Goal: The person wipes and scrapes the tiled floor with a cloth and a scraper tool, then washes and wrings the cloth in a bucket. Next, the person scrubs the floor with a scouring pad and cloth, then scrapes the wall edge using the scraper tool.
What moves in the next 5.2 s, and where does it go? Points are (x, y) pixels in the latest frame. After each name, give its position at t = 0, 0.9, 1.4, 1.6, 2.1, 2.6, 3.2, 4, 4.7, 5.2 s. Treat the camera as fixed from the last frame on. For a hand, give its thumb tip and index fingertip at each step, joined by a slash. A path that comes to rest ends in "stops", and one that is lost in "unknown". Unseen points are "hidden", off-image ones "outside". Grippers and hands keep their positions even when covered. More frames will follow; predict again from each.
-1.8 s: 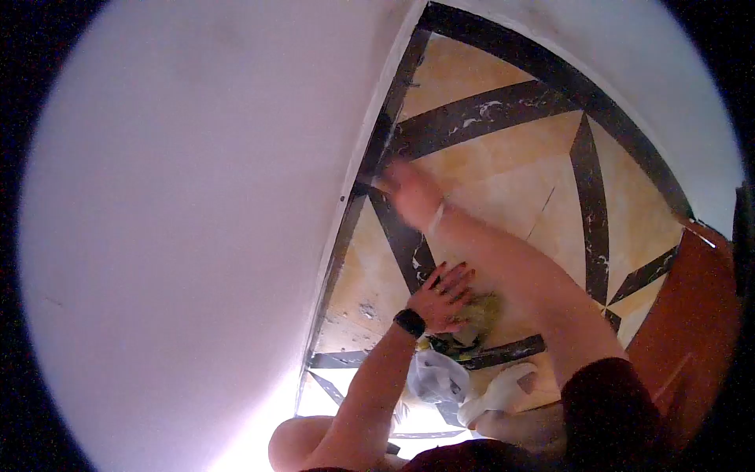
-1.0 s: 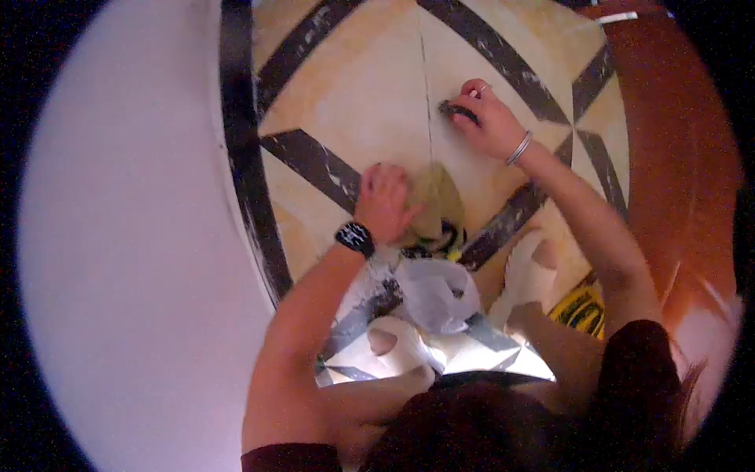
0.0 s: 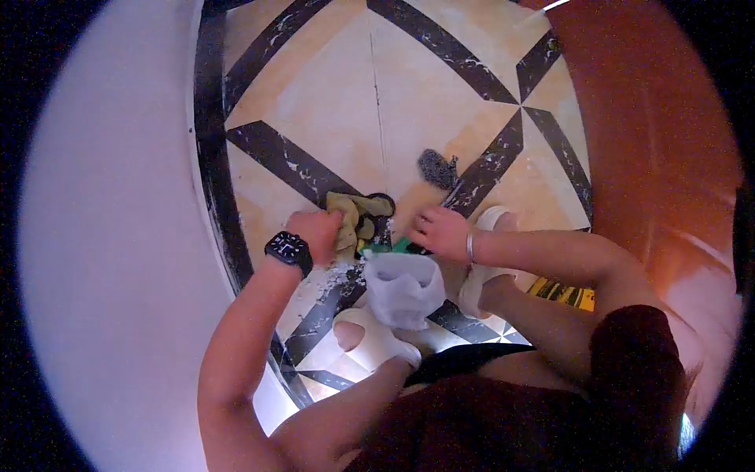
olive green cloth: (352, 219) (328, 210) (360, 238) (353, 261) stops
scraper with green and yellow handle: (389, 247) (425, 96) outside (377, 76) (253, 140) (241, 176) (238, 175) (255, 185) (277, 162) (259, 82)
left hand: (331, 249)/(329, 223) (316, 172)/(325, 156) (357, 238)/(346, 218) (306, 199)/(239, 165) (268, 169)/(254, 159) (242, 212)/(245, 202) (236, 214)/(243, 203) (268, 232)/(272, 221) (284, 228)/(281, 203) (361, 225)/(343, 210)
right hand: (424, 244)/(412, 233) (431, 42)/(432, 77) outside (365, 93)/(367, 81) (247, 107)/(241, 116) (227, 140)/(228, 151) (224, 135)/(224, 146) (227, 140)/(230, 153) (249, 218)/(270, 184) (245, 113)/(258, 69)

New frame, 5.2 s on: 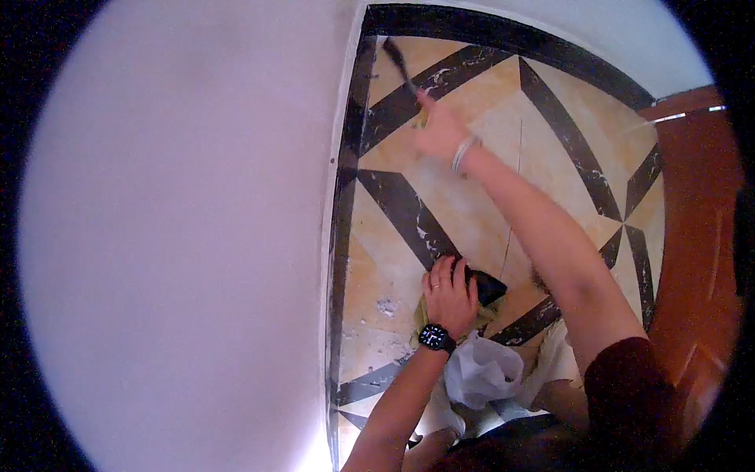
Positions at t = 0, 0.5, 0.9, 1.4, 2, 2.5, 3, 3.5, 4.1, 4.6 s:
scraper with green and yellow handle: (422, 104) (421, 98) (409, 101) (417, 83) (410, 101) (385, 119) (391, 118) (375, 127) (398, 114) (385, 129)
left hand: (472, 280)/(461, 260) (468, 282)/(458, 267) (472, 282)/(462, 268) (470, 281)/(460, 266) (470, 281)/(461, 266) (399, 194)/(383, 180) (405, 149)/(396, 152) (366, 142)/(373, 152) (410, 131)/(403, 137) (381, 163)/(373, 162)
right hand: (407, 129)/(425, 91) (387, 137)/(417, 107) (383, 132)/(409, 95) (387, 100)/(420, 80) (393, 110)/(410, 97) (373, 104)/(369, 129) (389, 104)/(382, 114) (373, 100)/(365, 114) (386, 88)/(386, 96) (370, 141)/(372, 154)

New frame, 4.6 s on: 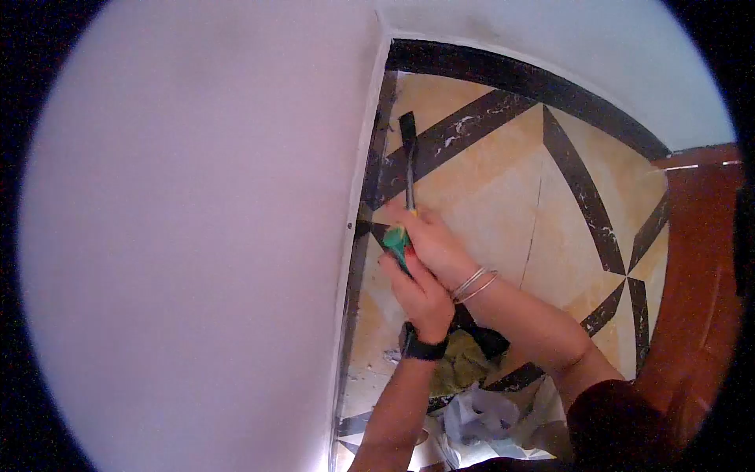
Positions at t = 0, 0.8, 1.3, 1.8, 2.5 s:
scraper with green and yellow handle: (410, 198) (396, 157) (423, 264) (395, 250) (384, 208)
left hand: (408, 245)/(397, 236) (403, 205)/(394, 201) (446, 314)/(442, 308) (398, 296)/(401, 291) (387, 277)/(382, 270)
right hand: (393, 209)/(393, 217) (393, 131)/(381, 149) (403, 215)/(409, 248) (387, 195)/(376, 213) (382, 169)/(375, 199)

